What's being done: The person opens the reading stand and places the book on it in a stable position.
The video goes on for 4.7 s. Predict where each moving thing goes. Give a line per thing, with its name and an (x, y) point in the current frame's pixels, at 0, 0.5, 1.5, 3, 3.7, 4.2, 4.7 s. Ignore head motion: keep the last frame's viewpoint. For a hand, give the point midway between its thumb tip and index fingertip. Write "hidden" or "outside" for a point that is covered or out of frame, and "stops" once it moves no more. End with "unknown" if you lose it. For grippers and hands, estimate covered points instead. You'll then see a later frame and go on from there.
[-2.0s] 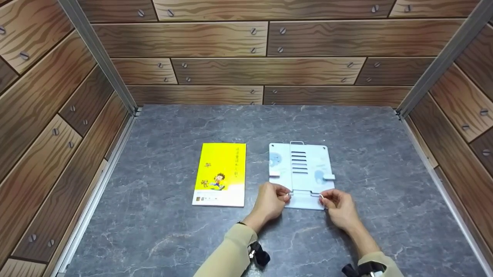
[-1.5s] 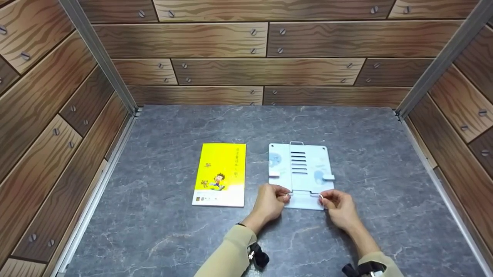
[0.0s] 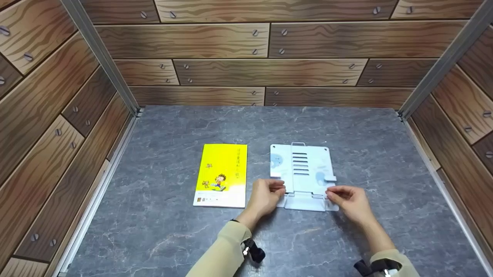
left hand: (290, 188) (287, 181) (280, 165) (277, 164) (278, 162) stops
right hand: (331, 194) (334, 188) (336, 169) (336, 167) (336, 164) (337, 163) (339, 162)

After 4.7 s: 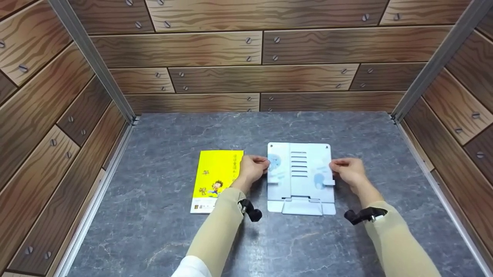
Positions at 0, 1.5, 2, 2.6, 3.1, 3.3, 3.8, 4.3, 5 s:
right hand: (335, 165) (341, 168) (341, 170) (343, 173) (344, 174) stops

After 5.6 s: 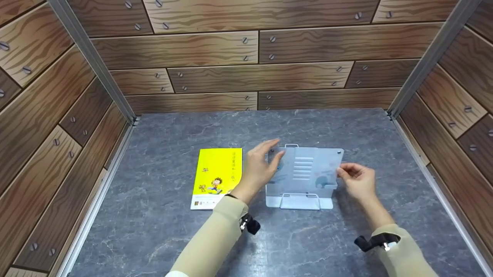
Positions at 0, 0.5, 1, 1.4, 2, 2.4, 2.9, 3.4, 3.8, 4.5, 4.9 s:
left hand: (289, 150) (323, 155) (325, 153) (324, 158) (325, 158) (325, 159) (325, 158) (327, 161) (331, 165) (335, 169) (334, 172)
right hand: (342, 172) (341, 171) (341, 172) (340, 174) (341, 176) (341, 178) (339, 181) (337, 183) (337, 187) (338, 190) (336, 192)

